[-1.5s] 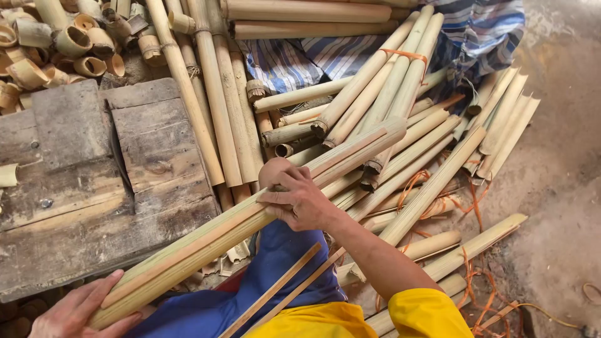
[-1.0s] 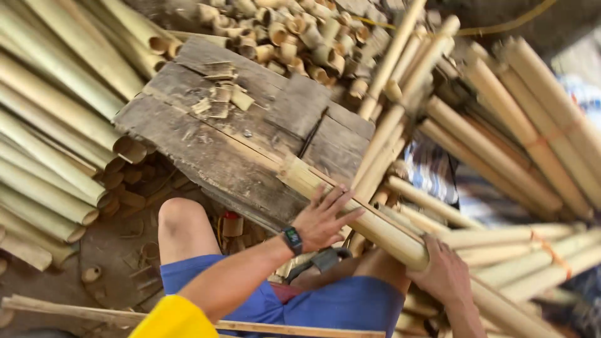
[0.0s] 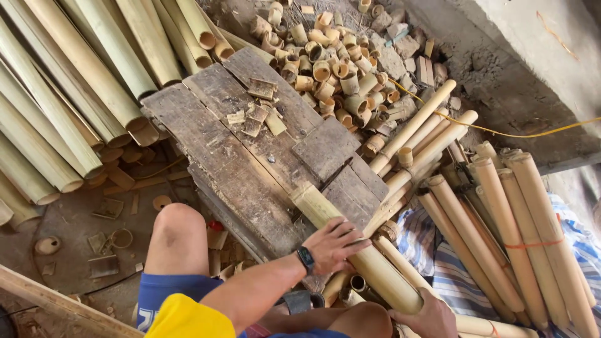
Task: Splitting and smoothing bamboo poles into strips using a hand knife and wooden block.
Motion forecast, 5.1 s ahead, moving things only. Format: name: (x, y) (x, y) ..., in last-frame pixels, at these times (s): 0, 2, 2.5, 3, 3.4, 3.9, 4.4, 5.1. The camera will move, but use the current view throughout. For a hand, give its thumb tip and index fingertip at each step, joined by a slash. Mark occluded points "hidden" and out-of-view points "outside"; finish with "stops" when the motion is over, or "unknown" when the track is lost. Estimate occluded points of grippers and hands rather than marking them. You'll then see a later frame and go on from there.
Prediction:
pale green bamboo pole: (374, 267) (367, 280) (367, 267) (366, 258) (372, 261) (370, 260) (381, 259) (374, 257)
thin bamboo measuring strip: hidden (359, 265) (371, 271) (382, 277) (396, 266) (395, 265) hidden hidden
short curved bamboo offcut: hidden (303, 158) (330, 95) hidden hidden hidden hidden hidden
left hand: (353, 273)/(369, 240) (305, 207)/(299, 205) (339, 136)/(315, 107) (369, 225)/(365, 214) (348, 233)/(333, 239) (345, 257)/(369, 230) (351, 252)/(365, 218) (354, 262)/(372, 235)

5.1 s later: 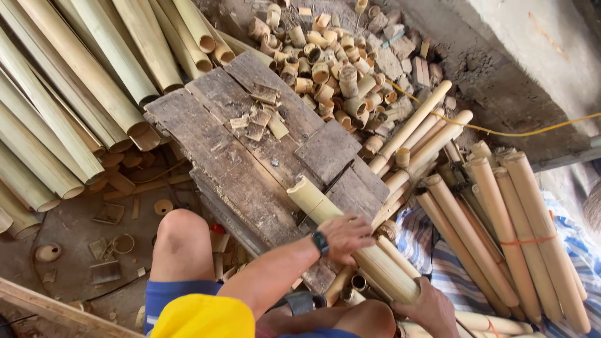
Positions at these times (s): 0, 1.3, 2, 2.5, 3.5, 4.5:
pale green bamboo pole: (374, 263) outside outside outside outside hidden
yellow-green bamboo pole: hidden hidden hidden outside (357, 299) (358, 262)
thin bamboo measuring strip: hidden hidden hidden hidden (366, 297) (367, 260)
short pale bamboo tube offcut: hidden (273, 161) (273, 161) (273, 161) (273, 161) (294, 180)
left hand: (353, 267)/(371, 240) outside/(397, 324) (313, 308)/(318, 291) outside (229, 240)/(258, 225) (293, 162)/(284, 149)
right hand: (394, 306)/(418, 284) outside outside outside (393, 329)/(403, 308) (402, 333)/(413, 294)

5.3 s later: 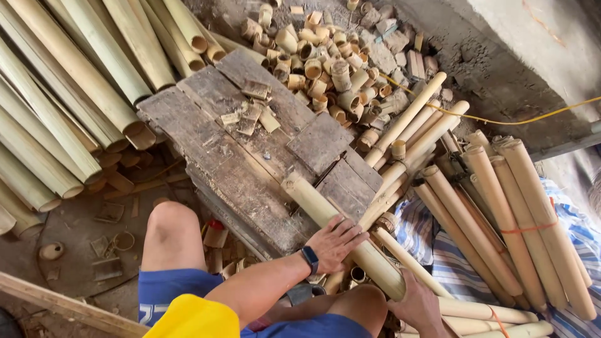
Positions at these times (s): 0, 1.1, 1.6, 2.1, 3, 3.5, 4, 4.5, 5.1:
yellow-green bamboo pole: (364, 253) (348, 247) (349, 289) (388, 299) outside (374, 244) (375, 260) (365, 255) (369, 258)
thin bamboo measuring strip: hidden hidden (356, 260) (362, 272) (367, 257) (370, 250) (387, 256) (389, 261) hidden
short bamboo ring offcut: hidden hidden (303, 178) (303, 178) (316, 119) hidden hidden hidden hidden
left hand: (347, 265)/(365, 232) (344, 257)/(360, 226) (307, 218)/(295, 197) (308, 217)/(305, 212) (318, 138)/(309, 129) (365, 219)/(362, 212) (348, 254)/(358, 229) (346, 250)/(360, 225) (349, 252)/(355, 227)
right hand: (387, 301)/(402, 269) (397, 287)/(404, 281) (391, 295)/(390, 289) (377, 297)/(389, 282) (496, 321)/(513, 322) (393, 324)/(405, 290) (383, 288)/(400, 262) (379, 291)/(401, 264) (389, 294)/(415, 274)

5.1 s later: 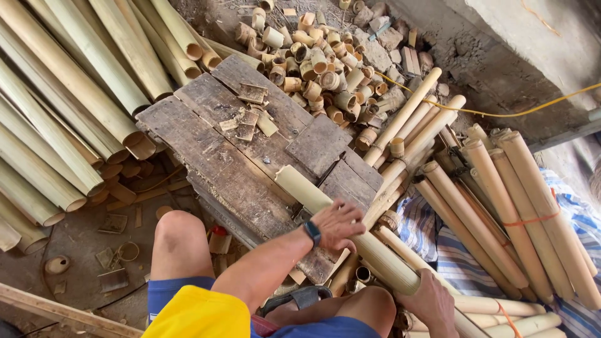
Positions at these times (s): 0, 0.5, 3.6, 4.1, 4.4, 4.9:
yellow-green bamboo pole: (376, 255) (373, 256) outside stops
long split bamboo pole: hidden hidden outside (457, 271) (402, 235) (303, 293)
thin bamboo measuring strip: hidden hidden hidden outside (392, 324) (344, 311)
left hand: (355, 253)/(360, 229) (355, 259)/(370, 232) outside outside/(462, 331) (308, 245)/(332, 220) (247, 279)/(262, 237)
right hand: (396, 293)/(420, 273) (395, 294)/(422, 275) outside outside outside (368, 327)/(370, 316)

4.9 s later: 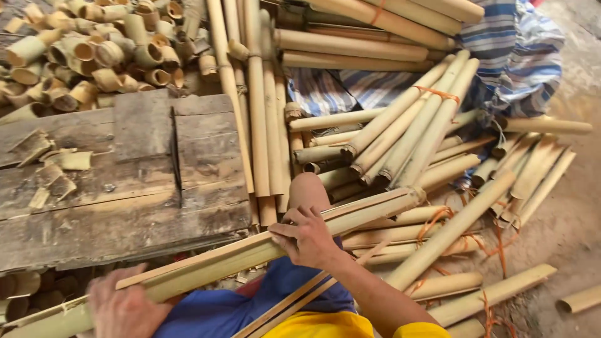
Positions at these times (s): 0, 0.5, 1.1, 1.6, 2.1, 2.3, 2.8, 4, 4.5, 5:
long split bamboo pole: (216, 263) (254, 251) (264, 199) (268, 195) (271, 194) (275, 192) (270, 187) (263, 185) (264, 179) (266, 180)
thin bamboo measuring strip: (263, 238) (272, 236) (274, 190) (278, 186) (285, 177) (294, 176) hidden hidden hidden hidden
left hand: (176, 295)/(150, 260) (180, 293)/(173, 249) (235, 215)/(234, 192) (243, 211)/(240, 190) (252, 218)/(238, 189) (251, 213)/(242, 190) (248, 207)/(238, 190) (236, 210)/(224, 184) (244, 205)/(227, 173) (242, 206)/(230, 181)
right hand: (276, 236)/(271, 227) (297, 258)/(288, 224) (322, 209)/(322, 174) (335, 205)/(338, 170) (362, 190)/(357, 158) (367, 188)/(361, 157) (366, 179)/(356, 154) (348, 187)/(349, 151) (347, 180)/(349, 150) (348, 180)/(350, 151)

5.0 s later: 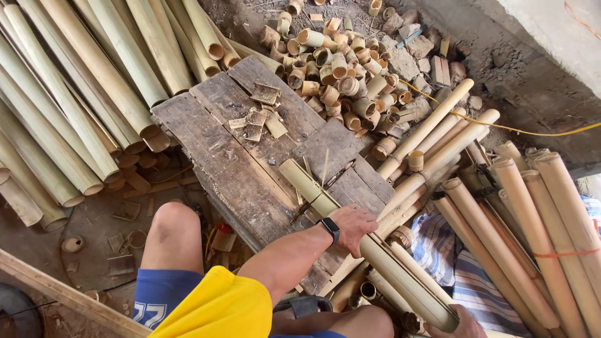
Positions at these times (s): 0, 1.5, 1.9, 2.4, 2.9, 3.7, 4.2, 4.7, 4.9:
long split bamboo pole: (376, 252) (389, 276) (379, 285) (449, 190) (223, 254) (273, 269) (317, 263) (275, 240) (277, 241)
thin bamboo measuring strip: hidden hidden (399, 285) (568, 310) (446, 256) (432, 206) (341, 269) (311, 260) (310, 259)
narrow bamboo slivers: hidden (299, 177) (299, 177) (299, 177) (324, 172) hidden hidden hidden hidden
left hand: (356, 253)/(367, 229) (373, 241)/(359, 223) (342, 261)/(361, 248) (406, 302)/(415, 242) (208, 246)/(224, 225) (189, 224)/(211, 214) (232, 197)/(247, 195) (211, 193)/(212, 190) (206, 187)/(205, 191)
right hand: (427, 326)/(449, 308) (437, 328)/(423, 301) (456, 321)/(468, 328) outside (403, 229)/(391, 218) (430, 207)/(424, 205) (326, 267)/(328, 255) (317, 265)/(319, 256) (319, 270)/(320, 259)

